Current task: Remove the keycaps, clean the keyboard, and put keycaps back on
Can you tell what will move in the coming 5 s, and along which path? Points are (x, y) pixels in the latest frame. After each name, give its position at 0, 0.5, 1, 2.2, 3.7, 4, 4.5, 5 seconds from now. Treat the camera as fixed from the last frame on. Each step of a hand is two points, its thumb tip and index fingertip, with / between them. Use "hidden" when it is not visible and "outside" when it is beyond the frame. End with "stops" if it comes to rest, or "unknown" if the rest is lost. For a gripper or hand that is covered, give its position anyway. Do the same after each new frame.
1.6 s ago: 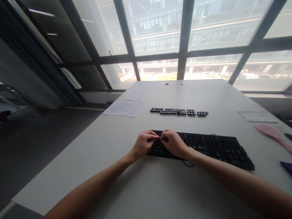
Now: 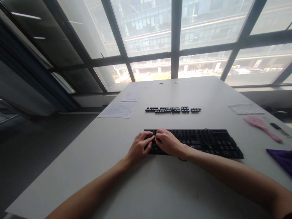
black keycap: hidden (156, 112) (156, 112) (154, 113) (159, 138) (159, 138) (160, 138) hidden
black keycap: hidden (158, 112) (158, 112) (156, 113) (161, 138) (161, 138) (162, 138) hidden
left hand: (151, 142)/(156, 137) (149, 140)/(154, 135) (153, 138)/(155, 133) (155, 115)/(156, 115) (159, 140)/(162, 140) (159, 141)/(163, 140) (160, 141)/(162, 141) (158, 113)/(159, 111)
right hand: (156, 139)/(156, 143) (166, 127)/(160, 129) (169, 122)/(165, 122) (157, 112)/(157, 115) (163, 138)/(162, 143) (163, 140)/(163, 144) (162, 140)/(163, 145) (167, 111)/(166, 112)

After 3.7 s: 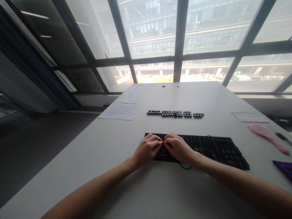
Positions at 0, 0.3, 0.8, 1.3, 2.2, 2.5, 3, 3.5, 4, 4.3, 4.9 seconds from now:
black keycap: (163, 116) (163, 116) (163, 116) (163, 116) (162, 118) (168, 139) (171, 141) (171, 142) (172, 144) (172, 144) hidden
black keycap: (166, 116) (166, 116) (166, 116) (166, 116) (165, 117) (172, 135) (173, 141) (173, 142) (173, 144) (173, 144) hidden
left hand: (161, 145)/(164, 145) (162, 146)/(165, 145) (162, 146)/(165, 146) (161, 116)/(162, 115) (162, 118)/(162, 118) (168, 140)/(168, 138) (170, 143)/(171, 143) (170, 143)/(172, 145) (171, 145)/(171, 149) (171, 145)/(171, 149) (167, 132)/(170, 131)
right hand: (166, 143)/(165, 148) (165, 145)/(166, 150) (165, 146)/(166, 150) (170, 115)/(169, 116) (166, 117)/(165, 119) (174, 135)/(173, 136) (175, 142)/(174, 143) (175, 144)/(174, 146) (174, 145)/(175, 148) (175, 145)/(175, 149) (178, 136)/(175, 136)

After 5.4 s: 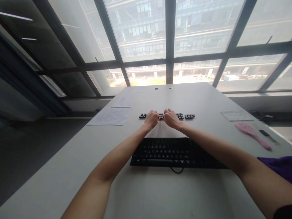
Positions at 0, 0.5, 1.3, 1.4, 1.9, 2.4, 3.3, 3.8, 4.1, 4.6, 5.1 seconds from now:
black keycap: (159, 119) (160, 119) (169, 146) (169, 146) (170, 148) (170, 149) hidden hidden hidden hidden hidden
black keycap: (162, 119) (161, 119) (172, 146) (172, 146) (172, 148) (173, 149) hidden hidden hidden hidden hidden
black keycap: hidden hidden (166, 119) (166, 119) (166, 119) (166, 119) (164, 118) (166, 120) (172, 127) (178, 146) (178, 147)
black keycap: hidden hidden (168, 119) (168, 119) (168, 119) (168, 119) (167, 118) (177, 113) (183, 131) (182, 146) (181, 147)
left hand: (160, 118)/(161, 118) (160, 119)/(161, 121) (168, 146)/(170, 146) (168, 146)/(170, 146) (169, 148)/(171, 151) (168, 149)/(170, 151) (164, 117)/(166, 117) (165, 119)/(167, 120) (171, 127)/(172, 126) (177, 147)/(180, 148) (177, 148)/(179, 149)
right hand: (164, 118)/(163, 119) (162, 119)/(162, 122) (174, 147)/(173, 148) (173, 147)/(173, 148) (174, 149)/(172, 152) (174, 149)/(175, 154) (168, 119)/(166, 118) (178, 113)/(177, 113) (184, 131)/(183, 132) (182, 147)/(182, 147) (182, 148)/(181, 150)

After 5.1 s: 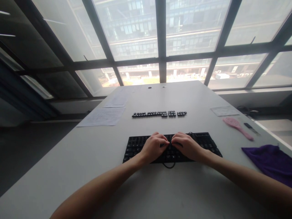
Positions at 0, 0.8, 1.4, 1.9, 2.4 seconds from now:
left hand: (168, 144)/(171, 145) (169, 145)/(171, 148) (169, 146)/(172, 147) (166, 134)/(168, 133) (163, 116)/(164, 116)
right hand: (173, 144)/(172, 146) (173, 144)/(173, 149) (175, 146)/(175, 149) (175, 135)/(173, 136) (167, 116)/(166, 117)

